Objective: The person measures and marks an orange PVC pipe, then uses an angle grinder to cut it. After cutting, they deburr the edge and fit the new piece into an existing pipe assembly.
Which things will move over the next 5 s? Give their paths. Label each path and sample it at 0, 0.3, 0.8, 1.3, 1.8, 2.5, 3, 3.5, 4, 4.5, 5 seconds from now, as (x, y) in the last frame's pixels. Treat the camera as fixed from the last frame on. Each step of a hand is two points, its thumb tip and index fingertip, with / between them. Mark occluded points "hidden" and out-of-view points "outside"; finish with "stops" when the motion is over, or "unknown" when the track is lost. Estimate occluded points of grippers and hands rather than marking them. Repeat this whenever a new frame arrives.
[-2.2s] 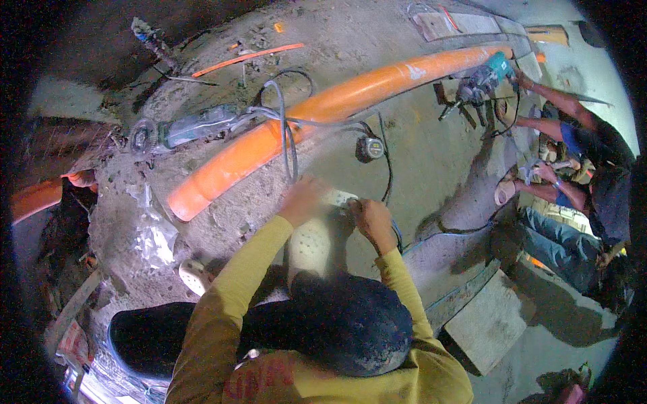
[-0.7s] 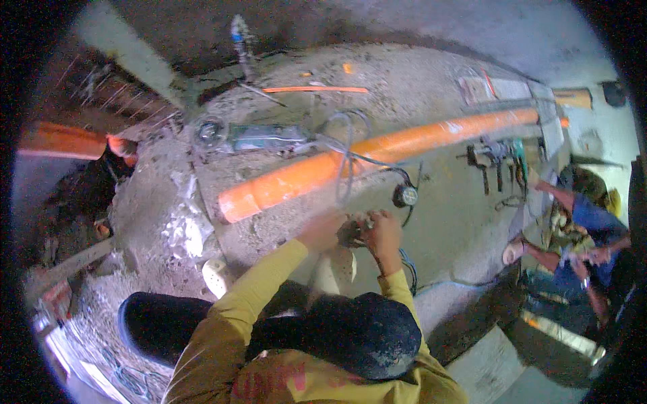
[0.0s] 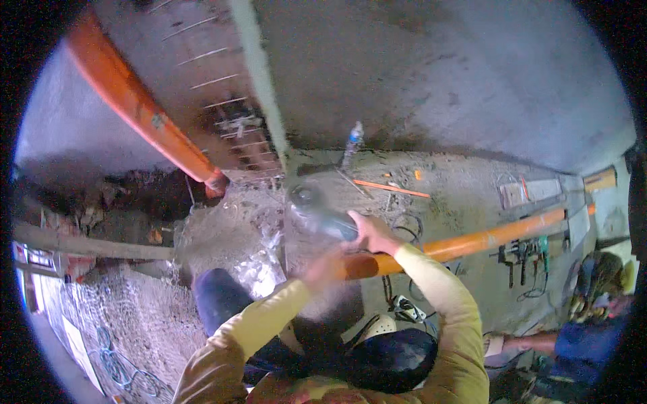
teal angle grinder: (326, 218) (355, 202) (358, 209) (346, 232) (315, 236) (356, 258) (361, 276) (351, 277) (323, 279) (351, 280) (420, 286)
round tape measure: (449, 281) (449, 281) (449, 281) (449, 281) (449, 281) (449, 281) (445, 280) (481, 238) (458, 204) stops
white power strip: (408, 309) (408, 309) (408, 309) (408, 309) (408, 309) (408, 309) (408, 309) (408, 309) (408, 309) (400, 313) (477, 312)
black power cord: (404, 230) (404, 230) (404, 230) (404, 230) (388, 263) (421, 391) (415, 341) stops
left hand: (345, 243)/(357, 250) (366, 203)/(363, 202) (387, 236)/(371, 201) (346, 215)/(351, 214) (312, 219)/(322, 219) (358, 246)/(368, 252) (368, 267)/(368, 263) (358, 270)/(357, 265) (328, 271)/(333, 272) (357, 266)/(359, 265) (426, 293)/(425, 283)
right hand: (346, 244)/(347, 213) (380, 253)/(393, 219) (378, 258)/(405, 198) (460, 267)/(467, 266) (385, 261)/(382, 253) (419, 392)/(423, 390) (440, 284)/(448, 270) (471, 235)/(482, 229) (439, 223)/(444, 214) (408, 321)/(411, 310) (427, 320)/(451, 303)

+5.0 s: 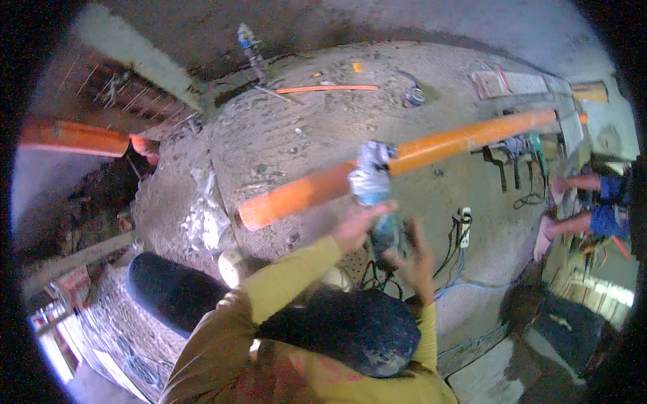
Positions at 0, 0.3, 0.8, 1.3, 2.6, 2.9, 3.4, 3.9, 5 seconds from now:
teal angle grinder: (378, 202) (399, 197) (416, 167) (424, 179) (318, 177) (311, 167) (307, 170) stops
long orange PVC pipe: (409, 157) (409, 157) (387, 163) (393, 131) (401, 134) (401, 134) (394, 132) stops
left hand: (384, 212)/(383, 198) (404, 221)/(391, 193) (250, 201)/(253, 203) (265, 149)/(269, 156) (334, 187)/(331, 179) (313, 163)/(306, 164) (261, 154)/(265, 164) (265, 154)/(270, 161) (265, 154)/(271, 161)
right hand: (397, 244)/(425, 219) (368, 250)/(416, 218) (388, 208)/(432, 179) (395, 224)/(439, 199) (319, 228)/(347, 210) (308, 216)/(334, 197) (307, 217)/(331, 197) stops

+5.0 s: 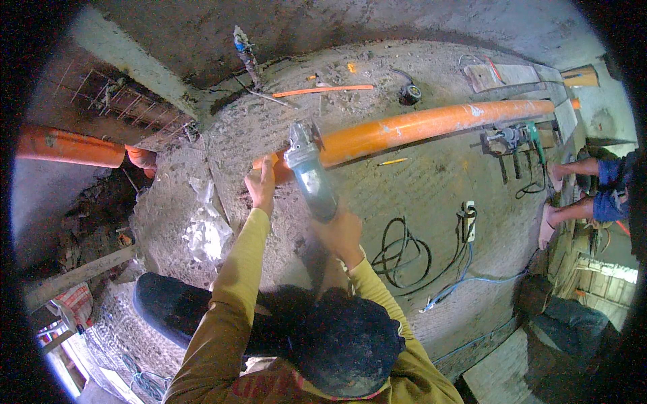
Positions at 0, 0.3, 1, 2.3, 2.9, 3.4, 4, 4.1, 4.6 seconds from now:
left hand: (267, 159)/(274, 166) (270, 157)/(275, 164) (271, 155)/(277, 159) (272, 148)/(273, 156) (259, 150)/(265, 163) stops

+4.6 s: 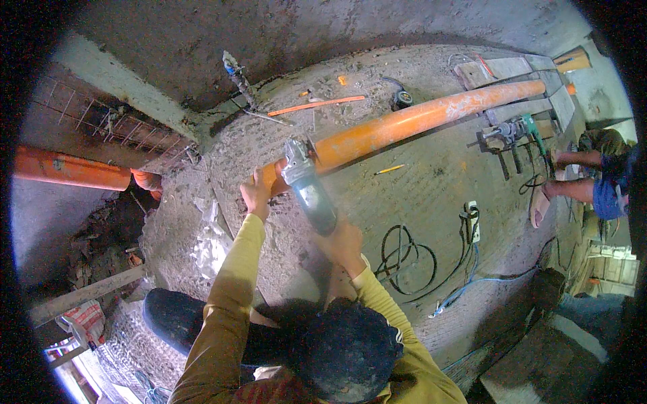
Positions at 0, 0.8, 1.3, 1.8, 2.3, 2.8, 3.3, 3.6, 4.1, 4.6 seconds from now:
teal angle grinder: (307, 188) (306, 186) (306, 187) (302, 186) (296, 186) (349, 194) (387, 203) (375, 202) (381, 200) (376, 200)
long orange PVC pipe: (391, 128) (389, 125) (390, 125) (385, 122) (385, 119) (385, 123) (378, 123) (381, 120) (377, 113) (369, 114)
left hand: (256, 167)/(263, 178) (258, 164)/(261, 176) (262, 160)/(266, 170) (253, 160)/(256, 168) (256, 174)/(258, 177) (271, 175)/(266, 164) (273, 182)/(272, 174) (257, 171)/(261, 170) (250, 163)/(256, 158) (252, 172)/(254, 164)
right hand: (311, 236)/(339, 209) (309, 235)/(336, 206) (309, 235)/(336, 207) (306, 236)/(333, 207) (307, 234)/(328, 207) (342, 244)/(362, 224) (370, 252)/(395, 231) (361, 251)/(380, 235) (364, 249)/(393, 228) (367, 248)/(387, 232)

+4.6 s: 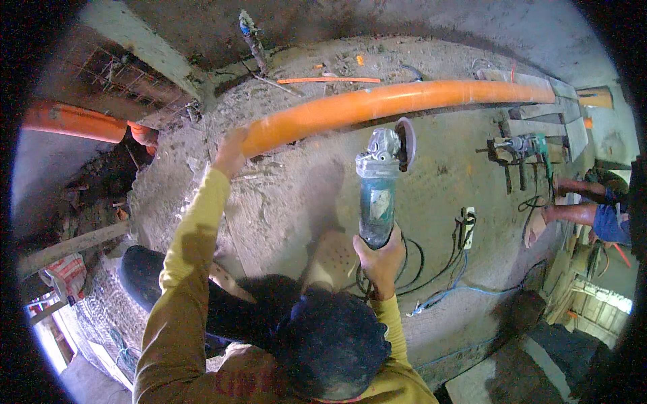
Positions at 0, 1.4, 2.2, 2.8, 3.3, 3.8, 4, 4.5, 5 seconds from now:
teal angle grinder: (378, 188) (305, 169) (305, 166) stops
long orange PVC pipe: (387, 100) (401, 123) (396, 123) (394, 122) (395, 121) (401, 121) (399, 119) stops
left hand: (255, 138)/(259, 130) (256, 146)/(264, 150) (254, 149)/(262, 150) (255, 148)/(261, 151) (255, 148)/(263, 150) (254, 145)/(259, 150) (254, 142)/(260, 145) (254, 137)/(263, 137) (258, 134)/(267, 134)
right hand: (360, 236)/(383, 223) (301, 219)/(331, 197) (297, 214)/(331, 195) stops

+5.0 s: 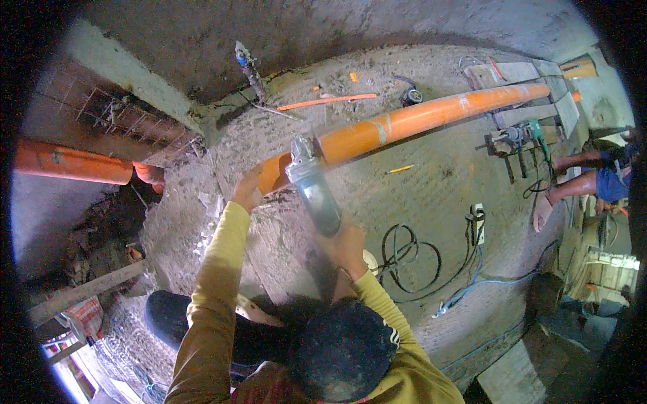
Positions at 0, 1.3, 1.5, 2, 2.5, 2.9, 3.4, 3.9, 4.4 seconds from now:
left hand: (261, 163)/(270, 161) (259, 166)/(267, 165) (263, 165)/(273, 166) (266, 172)/(271, 165) (265, 166)/(270, 163) (262, 164)/(270, 165) (276, 161)/(289, 160) (260, 167)/(267, 167) (263, 167)/(269, 168)

